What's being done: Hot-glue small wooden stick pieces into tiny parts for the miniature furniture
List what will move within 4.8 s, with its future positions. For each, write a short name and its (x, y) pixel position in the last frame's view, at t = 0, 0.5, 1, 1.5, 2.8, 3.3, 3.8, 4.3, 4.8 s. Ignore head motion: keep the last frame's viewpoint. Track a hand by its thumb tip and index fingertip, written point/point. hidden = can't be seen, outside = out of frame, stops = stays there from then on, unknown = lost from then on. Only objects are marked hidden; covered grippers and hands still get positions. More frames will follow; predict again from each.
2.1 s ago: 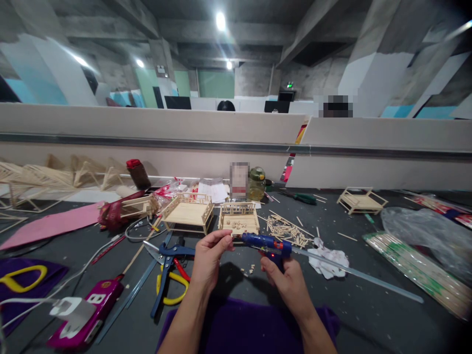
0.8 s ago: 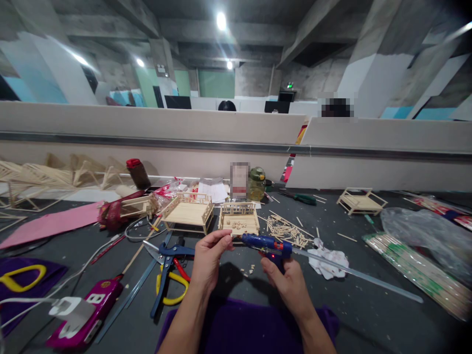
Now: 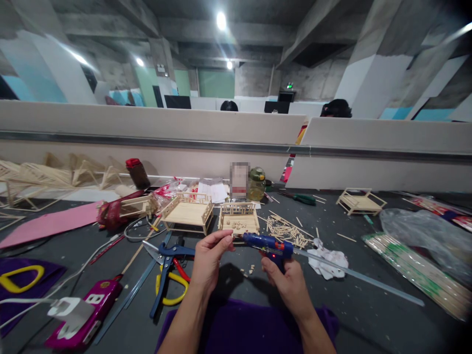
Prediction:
blue hot glue gun: (271, 246) (287, 243) (332, 259) (335, 264) (326, 265) stops
small wooden stick part: (234, 234) (233, 233) (236, 234) (237, 233) (234, 234) (243, 240) stops
short wooden stick piece: hidden hidden hidden hidden (241, 253) (249, 242) stops
left hand: (233, 237)/(231, 231) (232, 237)/(230, 231) (236, 238)/(234, 231) (238, 238)/(236, 232) (234, 238)/(233, 232) (243, 244)/(242, 238) (245, 244)/(244, 239) stops
right hand: (263, 259)/(262, 266) (276, 252)/(269, 258) (330, 254)/(325, 273) (329, 260)/(330, 284) (243, 254)/(241, 257) (252, 242)/(251, 246) (250, 241)/(247, 244) stops

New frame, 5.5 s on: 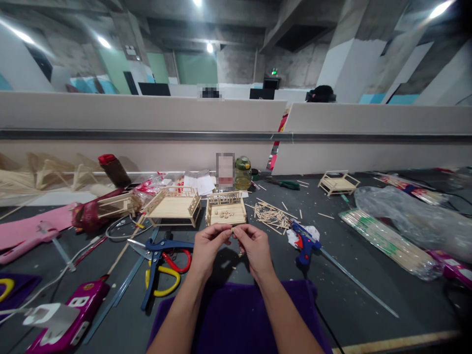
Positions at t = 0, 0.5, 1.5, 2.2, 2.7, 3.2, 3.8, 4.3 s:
blue hot glue gun: (305, 241) (305, 241) (305, 241) (314, 242) (304, 225) (260, 231) stops
small wooden stick part: (231, 228) (232, 229) (226, 223) (225, 224) stops
left hand: (232, 231)/(231, 228) (233, 233)/(232, 226) (226, 227)/(225, 222) (225, 227)/(225, 222) (224, 227)/(224, 221) stops
right hand: (235, 228)/(233, 232) (236, 228)/(233, 232) (301, 247)/(309, 250) (309, 246)/(314, 250) (292, 241)/(297, 232) (255, 245)/(247, 249) (252, 245)/(249, 253) (252, 245)/(248, 248)

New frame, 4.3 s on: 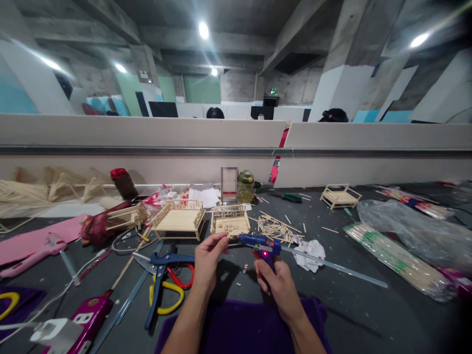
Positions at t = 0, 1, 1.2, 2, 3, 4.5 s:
blue hot glue gun: (264, 246) (265, 245) (264, 246) (320, 254) (323, 260) (323, 260)
short wooden stick piece: hidden hidden hidden hidden (246, 267) (239, 241)
left hand: (228, 238)/(227, 233) (228, 239)/(227, 233) (228, 239)/(226, 233) (229, 238)/(227, 232) (230, 240)/(229, 235) (238, 243)/(236, 239)
right hand: (258, 259)/(254, 263) (258, 260)/(257, 270) (257, 259)/(252, 267) (310, 250)/(314, 275) (250, 263)/(246, 265) (241, 241)/(241, 244)

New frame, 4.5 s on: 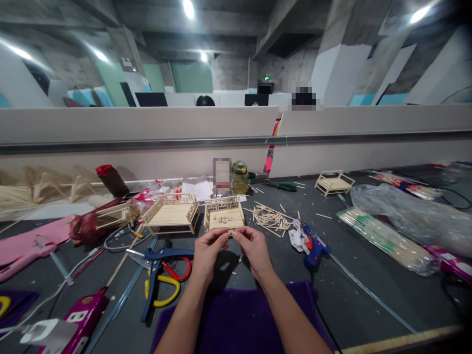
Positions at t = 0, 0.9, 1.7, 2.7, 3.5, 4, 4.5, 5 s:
right hand: (233, 232)/(234, 236) (232, 232)/(234, 234) (233, 232)/(234, 235) (235, 231)/(235, 233) (245, 254)/(240, 256) (241, 259)/(239, 262) (238, 242)/(236, 245) (238, 236)/(237, 239)

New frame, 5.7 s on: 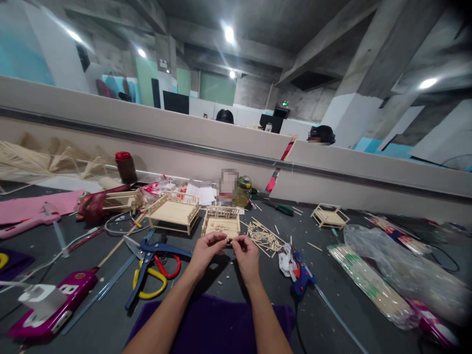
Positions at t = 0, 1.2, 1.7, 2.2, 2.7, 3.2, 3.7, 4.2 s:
blue hot glue gun: (302, 274) (302, 274) (302, 274) (291, 264) (283, 252) (287, 259) (277, 239) (261, 247)
small wooden stick part: (228, 239) (229, 247) (231, 246) (231, 247) (246, 256) (244, 256) (230, 239) (223, 233)
left hand: (229, 241)/(227, 237) (231, 249)/(230, 244) (233, 248)/(232, 246) (233, 249)/(233, 246) (247, 256)/(247, 253) (245, 257)/(246, 255) (230, 241)/(230, 237) (223, 236)/(223, 232)
right hand: (235, 241)/(233, 243) (238, 261)/(232, 260) (295, 263)/(295, 273) (285, 268)/(292, 271) (278, 261)/(282, 264) (282, 259)/(284, 262) (266, 247)/(262, 249) (249, 257)/(248, 258)

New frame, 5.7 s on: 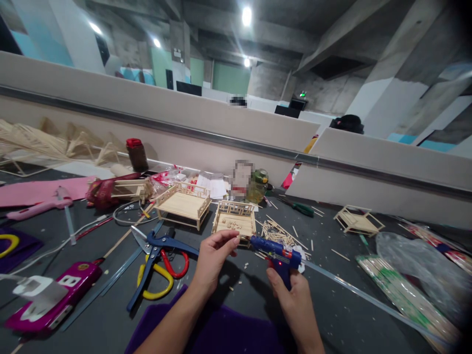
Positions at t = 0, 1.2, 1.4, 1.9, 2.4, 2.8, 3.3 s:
blue hot glue gun: (280, 256) (307, 258) (307, 261) (297, 264) stops
right hand: (270, 268)/(268, 266) (296, 261)/(295, 276) (297, 261)/(295, 278) (284, 261)/(281, 264) (255, 259)/(251, 263) (248, 240)/(248, 243) (247, 240)/(246, 241)

